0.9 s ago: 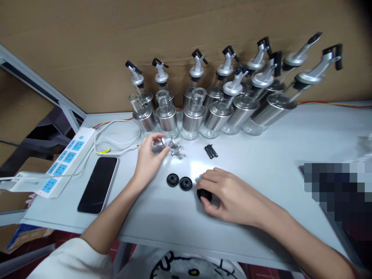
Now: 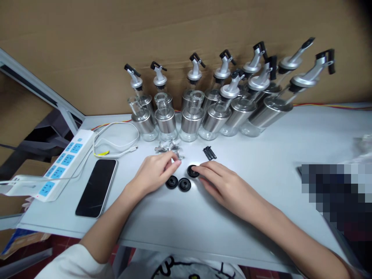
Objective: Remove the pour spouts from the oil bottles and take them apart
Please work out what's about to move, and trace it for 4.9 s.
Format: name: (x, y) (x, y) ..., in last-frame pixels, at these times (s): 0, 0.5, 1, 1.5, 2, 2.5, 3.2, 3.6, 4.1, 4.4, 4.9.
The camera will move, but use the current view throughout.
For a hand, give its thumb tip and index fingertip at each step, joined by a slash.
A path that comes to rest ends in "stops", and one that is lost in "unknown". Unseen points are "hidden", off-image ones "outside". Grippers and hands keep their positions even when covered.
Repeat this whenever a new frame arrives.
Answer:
black round stopper: (193, 171) (188, 169) (179, 178) stops
black round stopper: (184, 184) (185, 184) (183, 192) stops
glass oil bottle with steel sleeve: (215, 119) (215, 119) (215, 119) (215, 119) (215, 119) (215, 119) (215, 119) (215, 119) (218, 125) (236, 138) (225, 151)
silver spout body: (231, 88) (231, 88) (231, 88) (231, 88) (231, 88) (231, 88) (231, 88) (231, 88) (235, 88) (237, 86) (199, 129)
black spout lever: (238, 74) (238, 74) (238, 74) (238, 74) (238, 74) (238, 74) (238, 74) (238, 74) (239, 75) (229, 61) (189, 124)
left hand: (178, 161)/(175, 164) (180, 184)/(172, 168) (171, 197)/(180, 169) (176, 202)/(183, 176) (183, 190)/(182, 168) (158, 160)/(176, 146) (159, 140)/(173, 129) (201, 125)/(210, 113) (234, 99)/(241, 63) (242, 102)/(220, 56) (241, 128)/(229, 134)
right hand: (202, 179)/(191, 173) (197, 186)/(187, 168) (194, 200)/(179, 179) (192, 216)/(187, 214) (194, 204)/(197, 208) (230, 170)/(243, 189) (212, 156)/(203, 145) (211, 147)/(204, 134) (250, 130)/(256, 126) (212, 149)/(244, 117) (221, 156)/(218, 135)

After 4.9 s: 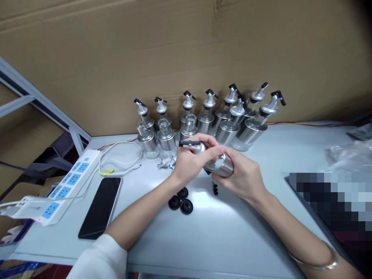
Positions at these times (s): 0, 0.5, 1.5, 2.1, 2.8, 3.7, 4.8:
glass oil bottle with steel sleeve: (220, 165) (228, 192) (215, 178) (209, 177) (213, 173) (227, 151) (209, 137)
silver spout body: (196, 147) (203, 159) (188, 138) (192, 140) (190, 134) (209, 150) (205, 143)
black spout lever: (188, 143) (198, 149) (183, 134) (185, 134) (186, 126) (210, 146) (207, 139)
left hand: (226, 146)/(219, 151) (229, 185)/(233, 183) (209, 136)/(205, 132) (216, 133)/(203, 137) (217, 125)/(209, 131) (220, 147)/(228, 141) (208, 141)/(218, 121)
right hand: (217, 170)/(213, 151) (220, 195)/(209, 173) (225, 174)/(198, 159) (202, 186)/(204, 148) (205, 185)/(207, 149) (215, 161)/(240, 133) (211, 167)/(208, 147)

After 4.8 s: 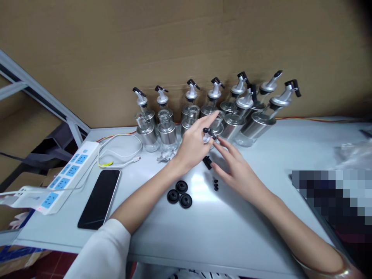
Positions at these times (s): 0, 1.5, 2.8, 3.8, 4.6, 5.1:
silver spout body: (207, 137) (190, 179) (197, 192) (189, 184) stops
black spout lever: (209, 133) (194, 173) (202, 180) (215, 160) (212, 161) (211, 162)
left hand: (211, 135)/(223, 113) (203, 189)/(197, 175) (211, 204)/(195, 195) (200, 192)/(188, 183) (199, 190)/(189, 182) (197, 189)/(189, 182)
right hand: (212, 162)/(210, 142) (199, 189)/(199, 172) (201, 183)/(205, 188) (221, 157)/(223, 163) (215, 166)/(211, 169) (218, 165)/(216, 169)

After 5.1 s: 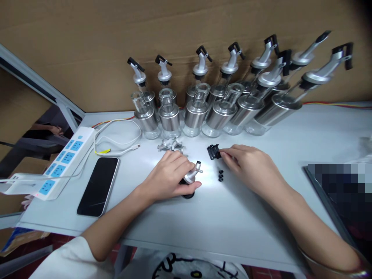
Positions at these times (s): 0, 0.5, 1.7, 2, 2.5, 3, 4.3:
silver spout body: (192, 175) (192, 176) (196, 174) (200, 178) (203, 176) (193, 167) (194, 167)
small black spout cap: (199, 163) (199, 162) (204, 168) (208, 168) (218, 164) (218, 164) (220, 178)
left hand: (202, 181)/(192, 173) (204, 184)/(192, 173) (199, 177)/(198, 172) (208, 190)/(203, 175) (205, 183)/(203, 172) (199, 175)/(196, 163) (198, 173)/(196, 163)
right hand: (224, 154)/(221, 159) (214, 160)/(209, 155) (210, 172)/(201, 168) (213, 168)/(209, 178) (216, 160)/(229, 181) (216, 161)/(219, 170) (219, 184)/(216, 177)

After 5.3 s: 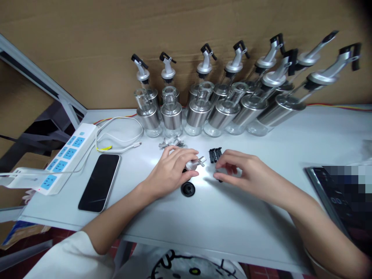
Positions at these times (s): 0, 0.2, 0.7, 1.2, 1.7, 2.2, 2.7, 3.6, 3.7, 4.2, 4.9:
silver spout body: (194, 164) (197, 167) (201, 169) (200, 174) (201, 174) (201, 178) (198, 177) (192, 168) (191, 168) (175, 144) (192, 150)
black round stopper: hidden hidden (210, 169) (207, 173) (207, 174) (208, 179) (206, 178) (201, 172) (201, 171) (208, 176) (198, 179)
left hand: (199, 171)/(197, 161) (201, 176)/(200, 165) (205, 183)/(202, 169) (202, 182)/(206, 168) (205, 183)/(208, 167) (208, 188)/(209, 170) (209, 188)/(205, 170) (201, 182)/(202, 168) (202, 181)/(202, 168) (180, 151)/(181, 140) (184, 157)/(185, 137)
right hand: (213, 174)/(217, 174) (209, 170)/(200, 160) (204, 176)/(207, 167) (204, 174)/(202, 168) (206, 174)/(205, 173) (204, 178)/(210, 180) (207, 181)/(211, 185) (208, 175)/(199, 179) (207, 175)/(197, 173) (212, 180)/(208, 182) (202, 185)/(194, 180)

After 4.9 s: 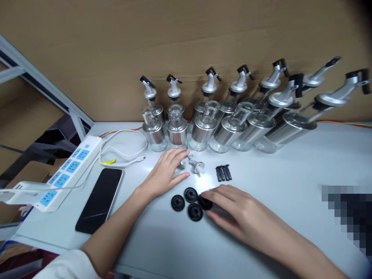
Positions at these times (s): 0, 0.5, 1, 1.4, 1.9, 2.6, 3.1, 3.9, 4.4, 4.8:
silver spout body: (197, 167) (197, 167) (192, 170) (190, 171) (188, 161) (191, 166) stops
glass oil bottle with steel sleeve and pour spout: (255, 129) (255, 129) (255, 129) (255, 129) (255, 129) (260, 127) (258, 147) (257, 181) (269, 184) (268, 185)
left hand: (190, 174)/(191, 153) (190, 175)/(191, 152) (192, 177)/(192, 153) (192, 176)/(192, 153) (187, 164)/(186, 148) (184, 167)/(189, 157) (182, 167)/(190, 159) (230, 221)/(197, 207) (230, 218)/(204, 238) (225, 222)/(201, 239)
right hand: (210, 208)/(201, 201) (205, 189)/(203, 164) (199, 178)/(193, 157) (195, 174)/(182, 159) (228, 154)/(222, 146) (247, 132)/(289, 104) (236, 151)/(261, 130) (255, 165)/(238, 161) (268, 168)/(249, 166) (267, 166)/(255, 162)

